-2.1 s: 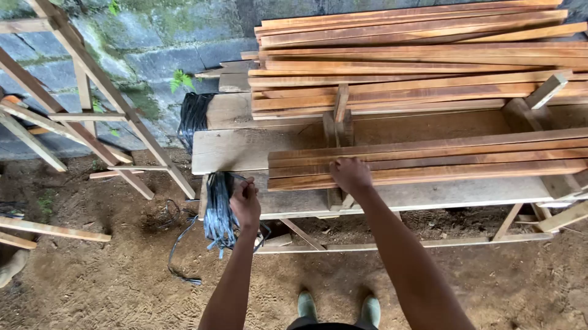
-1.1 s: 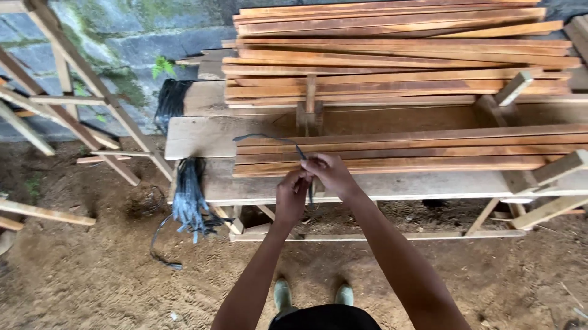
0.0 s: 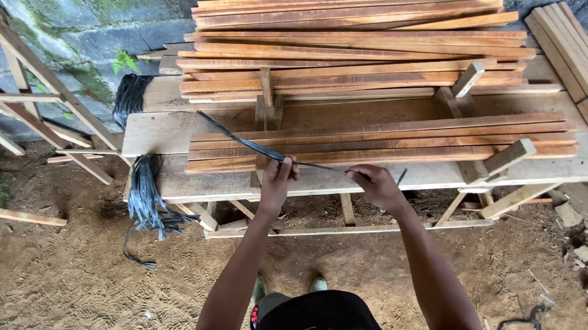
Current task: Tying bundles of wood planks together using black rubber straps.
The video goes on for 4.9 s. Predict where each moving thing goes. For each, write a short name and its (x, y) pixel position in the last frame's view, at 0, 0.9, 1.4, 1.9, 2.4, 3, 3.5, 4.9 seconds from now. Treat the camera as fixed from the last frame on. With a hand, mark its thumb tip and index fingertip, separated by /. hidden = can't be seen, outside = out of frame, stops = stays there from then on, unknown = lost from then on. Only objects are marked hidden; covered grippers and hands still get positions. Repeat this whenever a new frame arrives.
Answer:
black rubber strap: (294, 162) (338, 128) (337, 147) (325, 115) (305, 93) (318, 83) (317, 95) (321, 131)
left hand: (288, 158)/(296, 160) (332, 143)/(328, 142) (330, 137)/(328, 137) (301, 121)/(300, 120) (306, 99)/(305, 106) (315, 103)/(311, 101) (311, 92)/(318, 95) (292, 158)/(293, 163)
right hand: (351, 176)/(346, 176) (361, 151)/(343, 133) (354, 126)/(353, 128) (393, 105)/(393, 104) (353, 98)/(357, 86) (324, 90)/(321, 88) (336, 102)/(329, 84) (338, 122)/(335, 120)

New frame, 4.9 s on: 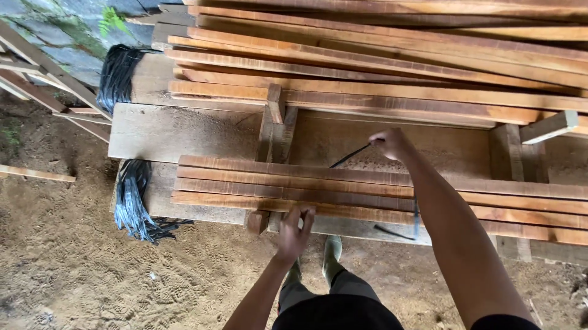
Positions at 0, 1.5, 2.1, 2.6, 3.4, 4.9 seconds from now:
black rubber strap: (351, 155) (338, 229) (343, 224) (312, 222) (310, 189) (312, 175)
left hand: (312, 211)/(312, 214) (333, 241)/(330, 251) (316, 251)/(329, 240) (274, 208)/(286, 217) (312, 154)/(320, 149) (311, 169)/(311, 164)
right hand: (374, 149)/(370, 144) (358, 181)/(358, 176) (349, 201)/(343, 200) (350, 187)/(336, 178) (337, 158)/(339, 156) (322, 127)/(326, 127)

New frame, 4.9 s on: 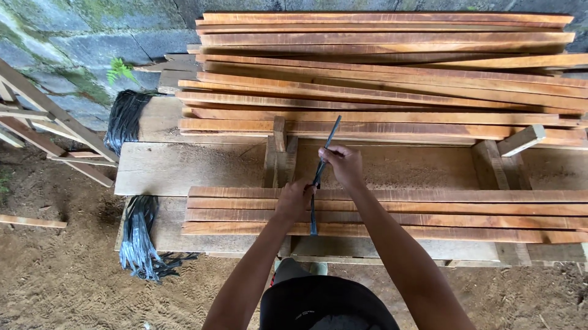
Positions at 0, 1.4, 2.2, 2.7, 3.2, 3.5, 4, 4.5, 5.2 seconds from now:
black rubber strap: (314, 194) (312, 195) (309, 196) (310, 194) (312, 196) (312, 196) (310, 201) (312, 203) (312, 206)
left hand: (313, 189)/(312, 185) (312, 189)/(310, 187) (309, 177)/(308, 174) (310, 184)/(310, 177) (314, 181)/(312, 178) stops
right hand: (320, 150)/(324, 150) (320, 152)/(320, 155) (320, 166)/(317, 171) (316, 161)/(318, 160) (323, 173)/(324, 164) (324, 175)/(324, 171) (321, 177)/(320, 176) (320, 175)/(316, 181) (317, 190)/(317, 185)

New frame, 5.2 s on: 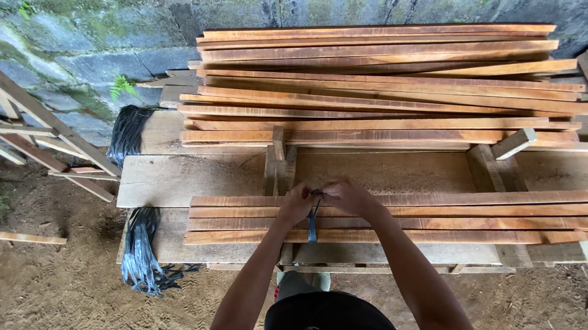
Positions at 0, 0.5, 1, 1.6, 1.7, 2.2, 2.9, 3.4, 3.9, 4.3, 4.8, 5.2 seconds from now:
left hand: (316, 191)/(315, 194) (313, 184)/(313, 200) (310, 182)/(312, 191) (296, 184)/(296, 191) (296, 183)/(296, 187) (311, 187)/(310, 184) (310, 188)/(308, 182) (311, 192)/(310, 187) (306, 192)/(299, 204) (303, 198)/(294, 203) (297, 189)/(295, 190) (305, 185)/(304, 184)
right hand: (318, 197)/(317, 192) (322, 194)/(320, 192) (319, 193)/(315, 193) (327, 176)/(333, 178) (329, 176)/(331, 178) (321, 188)/(321, 185) (321, 185)/(323, 189) (317, 189)/(316, 193) (310, 185)/(321, 200) (310, 187)/(317, 199) (316, 181)/(322, 197) (319, 175)/(317, 190)

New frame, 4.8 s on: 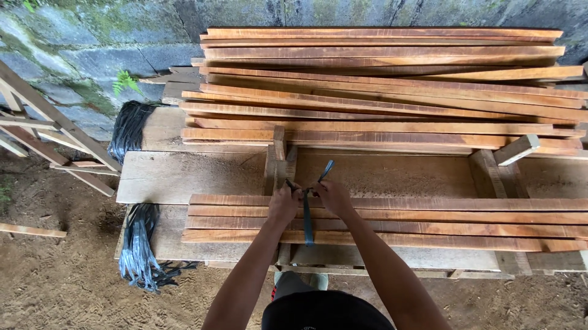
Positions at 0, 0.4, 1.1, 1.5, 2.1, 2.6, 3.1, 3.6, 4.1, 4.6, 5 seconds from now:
left hand: (297, 189)/(295, 190) (305, 185)/(305, 184) (305, 190)/(303, 189) (305, 190)/(302, 187) (304, 190)/(302, 182) (307, 197)/(305, 196) (310, 199)/(304, 206) (303, 195)/(300, 201) (301, 187)/(302, 185) (301, 197)/(304, 195) (295, 192)/(300, 192)
right hand: (316, 181)/(322, 198) (319, 176)/(318, 190) (318, 182)/(318, 189) (319, 181)/(316, 186) (317, 184)/(317, 189) (318, 183)/(320, 187) stops

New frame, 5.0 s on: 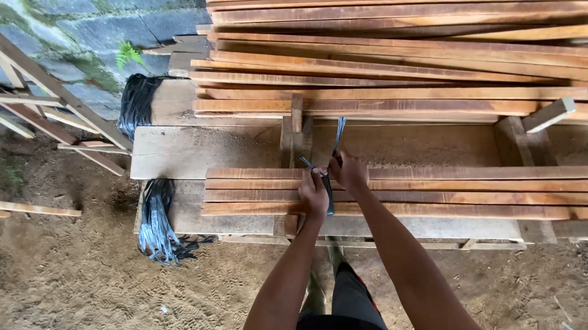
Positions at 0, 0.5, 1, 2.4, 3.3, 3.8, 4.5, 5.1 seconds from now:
left hand: (314, 166)/(318, 166) (316, 168)/(322, 166) (309, 162)/(320, 163) (317, 171)/(328, 177) (323, 178)/(331, 171) (312, 181)/(319, 183) (315, 179)/(323, 178) (314, 175)/(323, 178)
right hand: (332, 159)/(338, 160) (331, 158)/(332, 156) (329, 138)/(324, 144) (323, 143)/(321, 150) (328, 135)/(328, 145) (320, 144)/(321, 152) (326, 140)/(322, 150) (324, 139)/(322, 151)

